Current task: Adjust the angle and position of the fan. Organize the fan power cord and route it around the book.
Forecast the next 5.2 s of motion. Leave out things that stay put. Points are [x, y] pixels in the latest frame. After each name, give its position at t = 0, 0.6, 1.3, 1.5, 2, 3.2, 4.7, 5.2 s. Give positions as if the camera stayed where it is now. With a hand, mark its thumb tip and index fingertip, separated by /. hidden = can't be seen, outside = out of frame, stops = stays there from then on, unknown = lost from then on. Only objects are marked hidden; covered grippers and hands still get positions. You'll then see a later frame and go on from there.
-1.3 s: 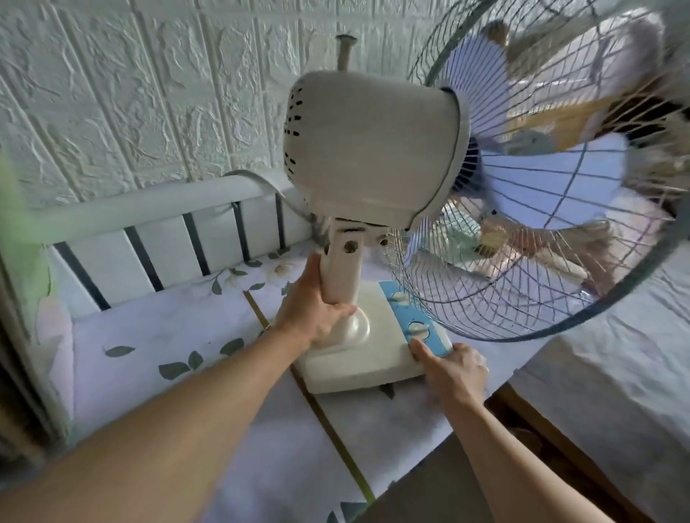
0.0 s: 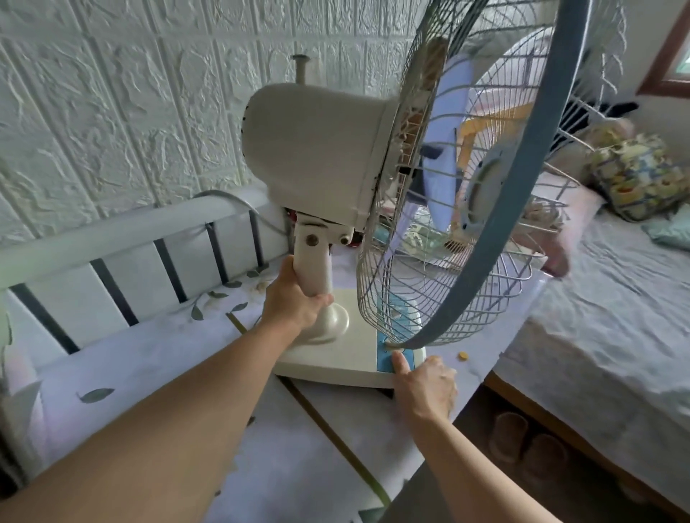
white and blue table fan: [377, 199] [369, 190] [367, 205] [368, 203] [363, 201] stops
left hand: [333, 294]/[305, 267] [329, 289]/[300, 265] [337, 316]/[283, 272] [348, 325]/[294, 279] [387, 417]/[290, 349] outside unknown
right hand: [399, 348]/[424, 367] [396, 340]/[420, 355] [414, 375]/[461, 338] [426, 376]/[481, 333] [493, 404]/[511, 334] outside/[278, 453] outside [222, 353]/[197, 334]

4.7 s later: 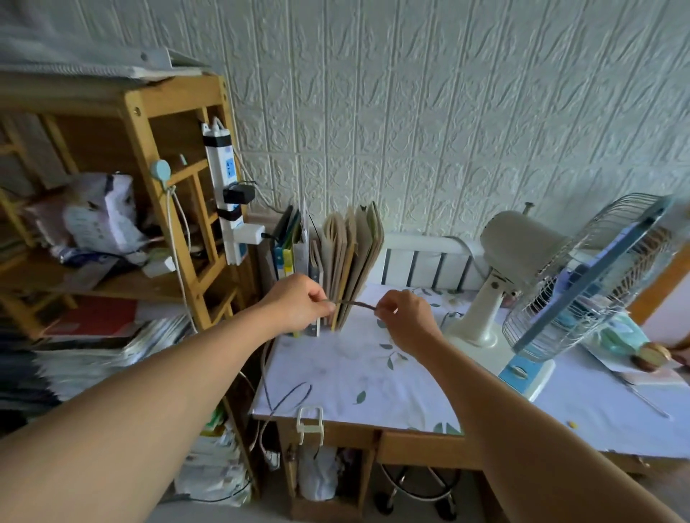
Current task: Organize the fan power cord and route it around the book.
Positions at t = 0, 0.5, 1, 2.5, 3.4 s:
gray fan power cord: [356, 304] [387, 252] [399, 224] [348, 198] [325, 223]
left hand: [335, 302]/[325, 314] [336, 247]/[339, 266] [361, 225]/[356, 237] [293, 210]/[305, 201] [293, 210]/[299, 213]
right hand: [382, 308]/[374, 313] [447, 296]/[440, 290] [429, 241]/[417, 247] [394, 225]/[394, 235] [362, 232]/[341, 219]

